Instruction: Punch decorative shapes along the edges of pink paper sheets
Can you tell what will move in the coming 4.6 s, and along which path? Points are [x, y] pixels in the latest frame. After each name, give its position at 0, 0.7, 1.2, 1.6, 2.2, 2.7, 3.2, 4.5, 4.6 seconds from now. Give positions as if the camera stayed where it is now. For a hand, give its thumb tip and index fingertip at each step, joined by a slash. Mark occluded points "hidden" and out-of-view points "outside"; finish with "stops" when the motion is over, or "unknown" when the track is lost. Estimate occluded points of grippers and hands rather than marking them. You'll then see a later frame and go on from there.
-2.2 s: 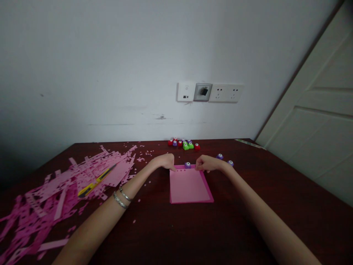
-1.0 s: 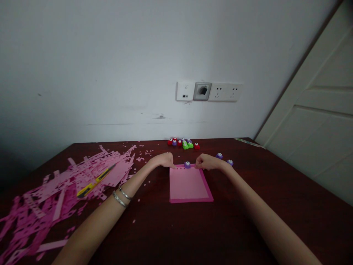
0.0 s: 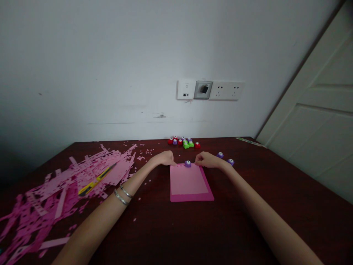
purple craft punch: [188, 163] [187, 164] [188, 164] [188, 165] [188, 165] [187, 164] [188, 163] [210, 156] [211, 157]
left hand: [177, 166]/[171, 167] [187, 156]/[180, 164] [193, 160]/[183, 166] [193, 161]/[184, 166] [194, 161]/[183, 166] [193, 158]/[182, 165] [186, 182]/[177, 177] [184, 190]/[177, 182] [185, 190]/[177, 182]
right hand: [197, 164]/[197, 166] [186, 159]/[195, 167] [187, 162]/[194, 167] [187, 163]/[194, 166] [187, 164]/[194, 166] [187, 159]/[194, 165] [191, 167]/[187, 163] [211, 159]/[212, 156] [213, 161]/[214, 157]

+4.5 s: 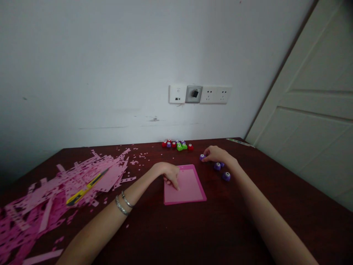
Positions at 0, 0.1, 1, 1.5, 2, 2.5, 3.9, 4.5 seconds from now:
red craft punch: [164, 144] [164, 144] [164, 144] [161, 145] [164, 144] [162, 143] [181, 162] [181, 166]
left hand: [178, 193]/[170, 185] [178, 193]/[170, 185] [162, 149]/[159, 153] [161, 145]/[160, 148] [167, 145]/[161, 145] [165, 144]/[162, 146] [181, 166]/[181, 163] [180, 169]/[180, 168]
right hand: [203, 161]/[204, 158] [206, 162]/[206, 159] [185, 154]/[186, 154] [179, 150]/[180, 152] [180, 150]/[180, 151] [181, 149]/[181, 151] [184, 165]/[183, 162] [185, 168]/[182, 167]

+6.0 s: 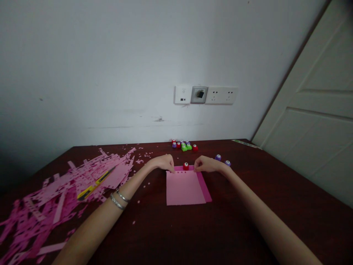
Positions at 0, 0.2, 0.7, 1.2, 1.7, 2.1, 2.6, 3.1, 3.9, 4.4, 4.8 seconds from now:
light pink paper sheet: [185, 187] [182, 186] [181, 184] [180, 184] [179, 183] [180, 182] stops
left hand: [174, 173]/[172, 173] [173, 172]/[170, 172] [172, 171]/[170, 172] [172, 170]/[170, 171] [172, 169]/[170, 170] [172, 169]/[170, 169] [172, 168]/[170, 169] [171, 167]/[171, 168] [171, 162]/[166, 164] [187, 157]/[179, 164] [191, 164]/[182, 168]
right hand: [196, 170]/[196, 172] [196, 170]/[195, 173] [196, 169]/[195, 173] [195, 169]/[194, 172] [195, 169]/[194, 172] [194, 167]/[193, 170] [194, 166]/[193, 168] [194, 165]/[193, 168] [191, 161]/[195, 164] [184, 162]/[193, 170] [183, 166]/[191, 171]

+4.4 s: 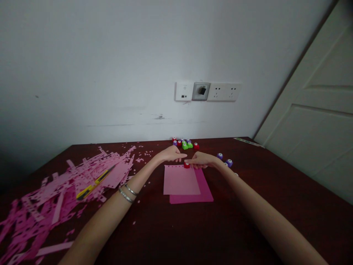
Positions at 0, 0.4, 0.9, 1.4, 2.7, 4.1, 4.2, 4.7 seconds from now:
left hand: [188, 155]/[180, 162] [192, 163]/[183, 167] [193, 164]/[183, 167] [192, 163]/[184, 168] [191, 163]/[185, 166] [179, 170]/[179, 167] stops
right hand: [185, 161]/[194, 169] [183, 164]/[192, 170] [182, 165]/[193, 170] [183, 164]/[193, 170] [186, 164]/[195, 165] [190, 169]/[186, 164] stops

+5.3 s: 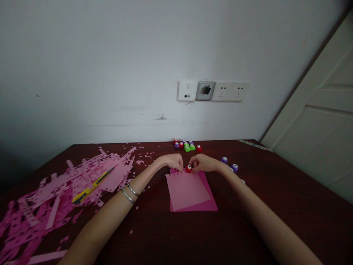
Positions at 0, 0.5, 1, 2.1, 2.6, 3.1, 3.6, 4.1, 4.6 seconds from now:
left hand: [181, 172]/[182, 173] [182, 172]/[180, 172] [190, 166]/[183, 170] [192, 170]/[186, 175] [190, 169]/[186, 174] unknown
right hand: [193, 173]/[190, 168] [193, 173]/[190, 168] [191, 167]/[199, 172] [192, 169]/[195, 173] [193, 169]/[197, 171] [193, 169]/[198, 170] [192, 169]/[198, 172] [193, 171]/[189, 166] [192, 174]/[188, 169]

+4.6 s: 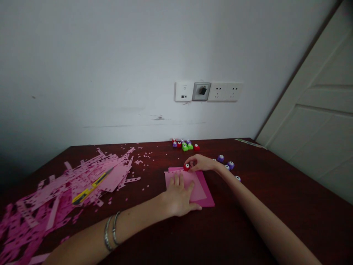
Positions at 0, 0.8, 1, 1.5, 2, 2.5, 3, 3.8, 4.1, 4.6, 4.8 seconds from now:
red craft punch: [186, 167] [186, 166] [186, 166] [186, 166] [187, 166] [187, 166] [190, 162] [209, 160] stops
left hand: [203, 208]/[193, 182] [201, 209]/[194, 182] [201, 208]/[193, 182] [201, 208]/[193, 182] [201, 208]/[193, 182] [201, 209]/[193, 182] [201, 209]/[193, 182] [207, 215]/[198, 188] [207, 215]/[199, 187] [205, 196]/[199, 172] [181, 161]/[182, 158]
right hand: [190, 172]/[186, 167] [188, 171]/[186, 167] [188, 170]/[186, 166] [188, 170]/[186, 167] [188, 170]/[187, 167] [189, 169]/[186, 166] [191, 165]/[189, 162] [212, 163]/[208, 161] [214, 164]/[210, 161] [206, 151]/[205, 150] [197, 155]/[197, 157]

